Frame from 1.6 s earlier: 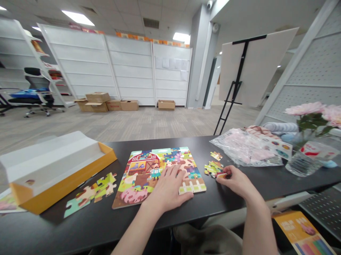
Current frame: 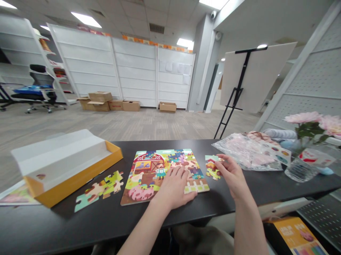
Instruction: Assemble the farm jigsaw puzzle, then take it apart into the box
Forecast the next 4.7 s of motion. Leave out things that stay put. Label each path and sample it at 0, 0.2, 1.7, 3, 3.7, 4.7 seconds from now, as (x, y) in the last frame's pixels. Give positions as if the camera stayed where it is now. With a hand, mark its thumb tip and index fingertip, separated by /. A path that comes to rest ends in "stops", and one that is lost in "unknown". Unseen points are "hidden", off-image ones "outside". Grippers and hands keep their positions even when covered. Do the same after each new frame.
mint and red barn roof puzzle piece: (212, 160) (205, 162) (150, 152) (150, 154) (150, 153) (153, 155)
left hand: (197, 193)/(192, 174) (198, 194)/(191, 172) (148, 174)/(143, 174) (147, 177)/(144, 173) (147, 178)/(144, 173) (102, 190)/(102, 184)
right hand: (215, 160)/(216, 157) (209, 161)/(211, 160) (152, 152)/(154, 149) (152, 156)/(150, 155) (150, 157)/(149, 151) (171, 160)/(169, 162)

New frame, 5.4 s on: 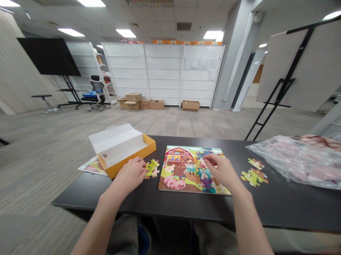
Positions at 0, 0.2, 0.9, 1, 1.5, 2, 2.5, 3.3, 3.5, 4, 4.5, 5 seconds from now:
green and cream cow puzzle piece: (152, 172) (152, 172) (152, 172) (152, 172) (153, 170) (153, 170) (153, 172) (190, 164) (194, 163) (198, 165) (197, 169) (207, 167)
left hand: (145, 168)/(146, 169) (152, 174)/(147, 169) (158, 171)/(156, 160) (158, 171)/(154, 160) (155, 174)/(156, 166) (157, 174)/(153, 166) (157, 169)/(156, 166) (187, 162)/(181, 158) (194, 167)/(187, 160) (199, 171)/(193, 160) (201, 171)/(195, 163) (197, 169)/(196, 163)
right hand: (205, 161)/(202, 161) (205, 161)/(202, 162) (202, 162)/(199, 163) (202, 162)/(200, 164) (202, 163)/(199, 164) (201, 164)/(199, 165) (202, 163)/(199, 165) (196, 167)/(194, 160) (200, 161)/(199, 157) (202, 161)/(206, 162) (200, 171)/(197, 165) (214, 166)/(212, 161)

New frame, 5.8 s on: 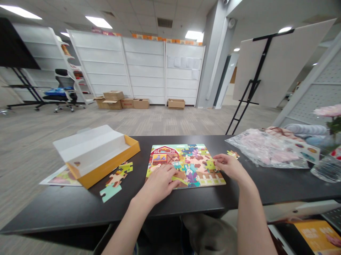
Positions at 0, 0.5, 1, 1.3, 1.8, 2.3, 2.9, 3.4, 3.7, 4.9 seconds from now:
green and cream cow puzzle piece: (212, 165) (191, 160) (187, 165) (188, 166) stops
left hand: (180, 181)/(178, 178) (162, 169)/(166, 169) (171, 173)/(173, 173) (177, 176)/(178, 174) (186, 179)/(187, 174) (186, 178)/(187, 174) (185, 177)/(184, 174) (190, 179)/(191, 170) (189, 179)/(190, 172) (186, 180)/(185, 178)
right hand: (215, 162)/(214, 160) (194, 159)/(193, 157) (189, 163)/(190, 162) (191, 163)/(190, 162) (195, 164)/(191, 165) (198, 167)/(197, 166) (197, 169)/(195, 170) (197, 169)/(194, 169) (198, 168)/(194, 169) (234, 158)/(236, 157)

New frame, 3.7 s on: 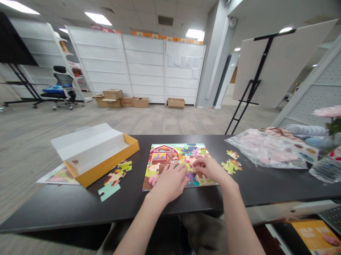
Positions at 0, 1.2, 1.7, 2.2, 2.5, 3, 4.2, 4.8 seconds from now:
green and brown fence puzzle piece: (233, 154) (233, 154) (232, 153) (207, 159) (195, 176) (192, 179) stops
left hand: (189, 178)/(189, 171) (185, 179)/(184, 177) (180, 174)/(180, 174) (182, 174)/(182, 171) (187, 192)/(188, 172) (189, 192)/(187, 181) (191, 186)/(188, 186) (187, 186)/(186, 184)
right hand: (197, 168)/(193, 168) (233, 158)/(235, 156) (233, 157)/(234, 152) (208, 156)/(210, 154) (194, 169)/(199, 168) (192, 173)/(193, 170) (203, 162)/(203, 164) (231, 170)/(231, 167)

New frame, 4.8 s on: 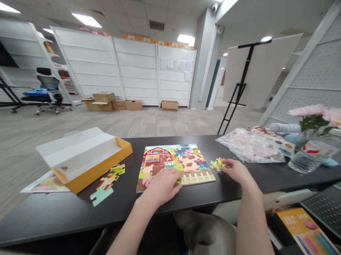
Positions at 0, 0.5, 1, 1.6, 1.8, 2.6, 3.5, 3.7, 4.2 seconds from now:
lime green puzzle piece: (216, 165) (217, 165) (216, 163) (180, 151) (178, 151) (176, 155) stops
green and orange puzzle piece: (224, 162) (224, 162) (224, 162) (224, 162) (224, 162) (224, 162) (225, 161) (222, 157) (181, 158)
left hand: (180, 185)/(179, 183) (178, 185)/(179, 186) (179, 186)/(180, 186) (179, 185)/(180, 186) (179, 185)/(180, 186) (180, 186)/(180, 185) (178, 186)/(180, 185) (178, 186)/(180, 185) (155, 164)/(160, 164)
right hand: (221, 168)/(221, 164) (217, 169)/(216, 163) (218, 165)/(220, 162) (185, 149)/(182, 147) (183, 149)/(181, 148) (180, 155)/(176, 154) (224, 161)/(229, 158) (221, 154)/(224, 151) (184, 156)/(184, 156)

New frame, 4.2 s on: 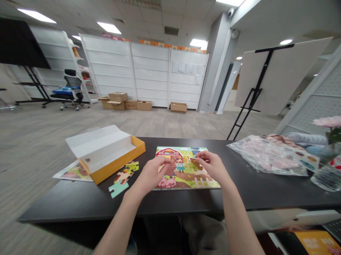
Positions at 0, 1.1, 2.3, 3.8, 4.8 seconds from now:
green and orange puzzle piece: (195, 161) (169, 171) stops
cream and brown spotted puzzle piece: (123, 176) (123, 176) hidden (185, 159) (218, 170)
left hand: (169, 164)/(173, 165) (158, 171)/(162, 169) (130, 160)/(132, 159) (173, 171)/(180, 160) (172, 175)/(173, 174)
right hand: (196, 159)/(196, 159) (176, 166)/(169, 162) (177, 168)/(173, 168) (187, 160)/(188, 156) (218, 167)/(218, 166)

